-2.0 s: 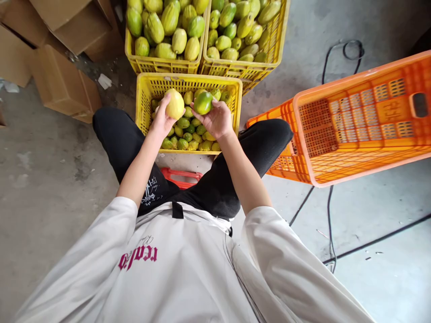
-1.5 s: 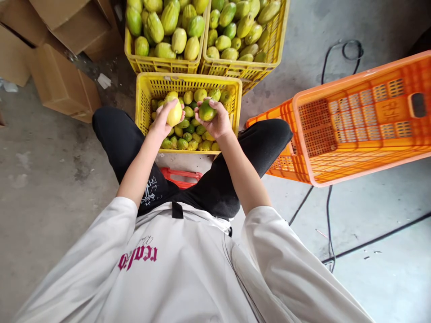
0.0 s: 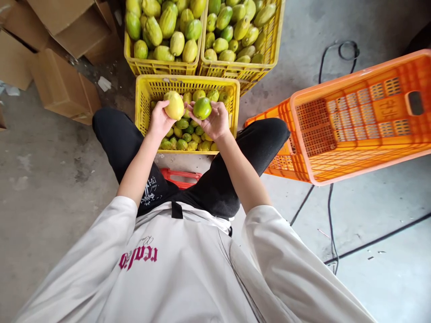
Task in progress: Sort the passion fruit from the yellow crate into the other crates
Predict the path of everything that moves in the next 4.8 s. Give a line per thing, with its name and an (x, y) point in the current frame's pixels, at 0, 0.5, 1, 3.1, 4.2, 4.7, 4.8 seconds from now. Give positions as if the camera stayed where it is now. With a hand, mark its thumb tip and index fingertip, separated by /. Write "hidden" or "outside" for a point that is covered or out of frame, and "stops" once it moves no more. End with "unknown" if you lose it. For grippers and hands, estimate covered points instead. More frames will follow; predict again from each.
yellow passion fruit: (174, 106) (173, 108) (175, 110) (170, 116) (176, 112) (178, 108) (178, 108)
left hand: (165, 96)/(175, 95) (170, 92)/(177, 95) (174, 91)/(176, 95) (161, 88)/(170, 104) (187, 101)/(176, 103) (174, 99)/(177, 97) (175, 100)/(177, 97)
right hand: (212, 92)/(201, 97) (206, 96)/(202, 103) (206, 95)/(198, 96) (203, 94)/(197, 105) (201, 102)/(201, 103) (207, 97)/(200, 100) (207, 97)/(200, 99)

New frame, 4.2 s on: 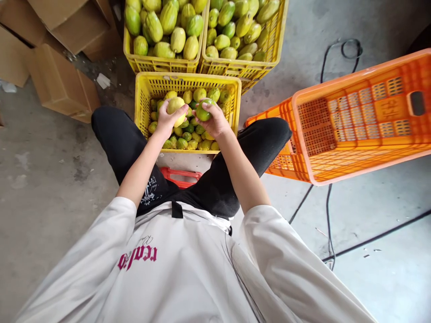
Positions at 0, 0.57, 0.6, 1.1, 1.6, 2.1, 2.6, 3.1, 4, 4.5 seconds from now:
yellow passion fruit: (176, 110) (179, 106) (179, 106) (185, 104) (174, 105) (178, 104) (182, 104) (186, 101) (178, 100) (177, 104)
left hand: (188, 100)/(177, 101) (175, 97)/(178, 95) (176, 98)/(178, 95) (179, 93)/(179, 93) (170, 92)/(177, 93) (172, 102)/(179, 90) (177, 108)/(180, 91) (184, 102)/(181, 85) (176, 95)/(176, 90) (166, 92)/(181, 91)
right hand: (202, 100)/(203, 102) (209, 96)/(201, 98) (209, 96)/(201, 98) (210, 90)/(200, 101) (217, 88)/(204, 93) (215, 88)/(203, 96) (214, 89)/(202, 100) (223, 88)/(206, 96) (219, 86)/(204, 100) (215, 87)/(203, 99)

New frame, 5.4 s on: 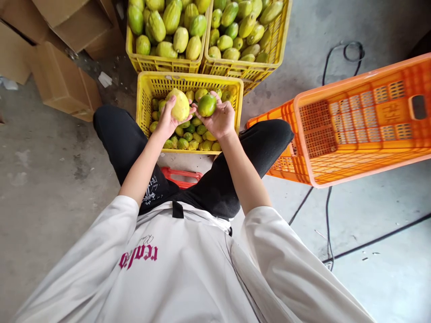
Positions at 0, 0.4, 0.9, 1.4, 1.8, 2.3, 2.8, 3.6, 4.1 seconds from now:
yellow passion fruit: (178, 105) (179, 106) (182, 108) (183, 107) (184, 106) (185, 105) (187, 110) (185, 112) (181, 113)
left hand: (172, 93)/(186, 95) (175, 98)/(182, 97) (181, 105)/(180, 100) (183, 105)/(182, 90) (184, 104)/(183, 92) (191, 103)/(184, 98) (186, 111)/(186, 101) (194, 110)/(182, 104) (192, 109)/(184, 102)
right hand: (215, 99)/(211, 95) (204, 101)/(199, 99) (205, 97)/(197, 98) (199, 106)/(198, 94) (204, 101)/(201, 89) (207, 99)/(204, 96) (209, 94)/(202, 98) (200, 102)/(200, 96) (204, 102)/(196, 97)

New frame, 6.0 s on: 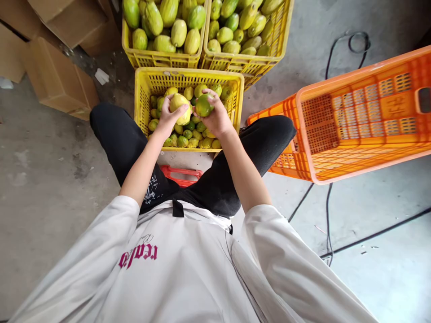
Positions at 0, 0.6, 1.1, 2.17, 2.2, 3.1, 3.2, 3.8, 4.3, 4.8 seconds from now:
right hand: (207, 92)/(202, 95) (198, 99)/(197, 101) (207, 90)/(196, 96) (209, 89)/(203, 99) (208, 88)/(202, 99) (216, 82)/(200, 102) (213, 82)/(200, 101) (218, 83)/(205, 99) (212, 87)/(204, 102) (216, 85)/(206, 101)

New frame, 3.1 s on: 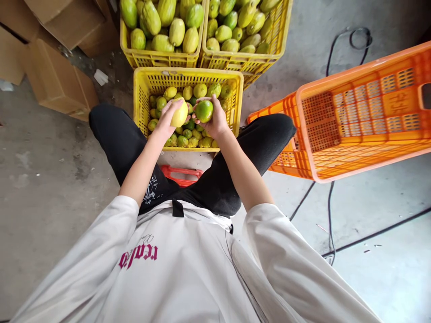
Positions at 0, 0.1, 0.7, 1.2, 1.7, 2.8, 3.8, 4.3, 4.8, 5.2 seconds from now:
yellow passion fruit: (178, 113) (177, 111) (175, 112) (174, 113) (173, 114) (178, 127) (176, 131) (171, 137) (152, 86) outside
dark green passion fruit: (203, 110) (204, 108) (207, 107) (208, 111) (207, 110) (195, 135) (192, 142) (183, 141) stops
left hand: (178, 95)/(181, 102) (173, 93)/(181, 100) (169, 89)/(176, 100) (165, 100)/(175, 98) (168, 93)/(173, 103) (175, 115)/(181, 117) (176, 118)/(178, 123) (174, 124)/(171, 128) (157, 71)/(146, 76) outside
right hand: (215, 81)/(199, 101) (212, 81)/(199, 100) (217, 82)/(204, 98) (211, 86)/(203, 101) (214, 84)/(205, 100) (200, 124)/(197, 124) (197, 130)/(193, 131) (186, 142)/(186, 146) (186, 146)/(185, 151) (186, 154)/(184, 155)

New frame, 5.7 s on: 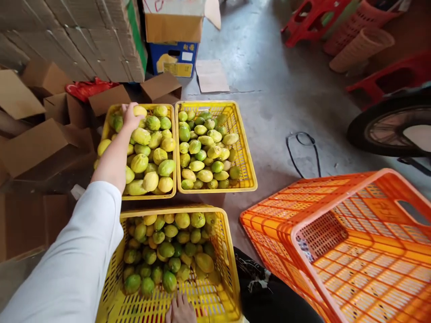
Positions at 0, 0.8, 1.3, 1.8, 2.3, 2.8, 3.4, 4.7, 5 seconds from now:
yellow passion fruit: (139, 113) (127, 111) stops
yellow crate of small fruit: (172, 269) (167, 266) (168, 261) (166, 258) (164, 269) (164, 266) (166, 256) (160, 293) (160, 293)
light green passion fruit: hidden hidden hidden hidden hidden hidden hidden (135, 273) (129, 287)
yellow-green passion fruit: (204, 262) (204, 262) (204, 262) (204, 262) (204, 262) (204, 262) (204, 262) (187, 283) (195, 259)
left hand: (145, 119)/(137, 104) (151, 152)/(156, 138) (152, 288)/(144, 272) (152, 284)/(150, 268) (147, 302)/(147, 279) (148, 288)/(141, 270) (162, 280)/(157, 269) (129, 264)/(143, 256) (126, 278)/(144, 260)
right hand: (173, 307)/(169, 300) (168, 304)/(167, 300) (168, 294)/(168, 295) (169, 290)/(171, 290) (171, 289)/(174, 287) (169, 286)/(172, 284) (173, 285)/(173, 283) (184, 306)/(178, 268) (207, 260)/(186, 255)

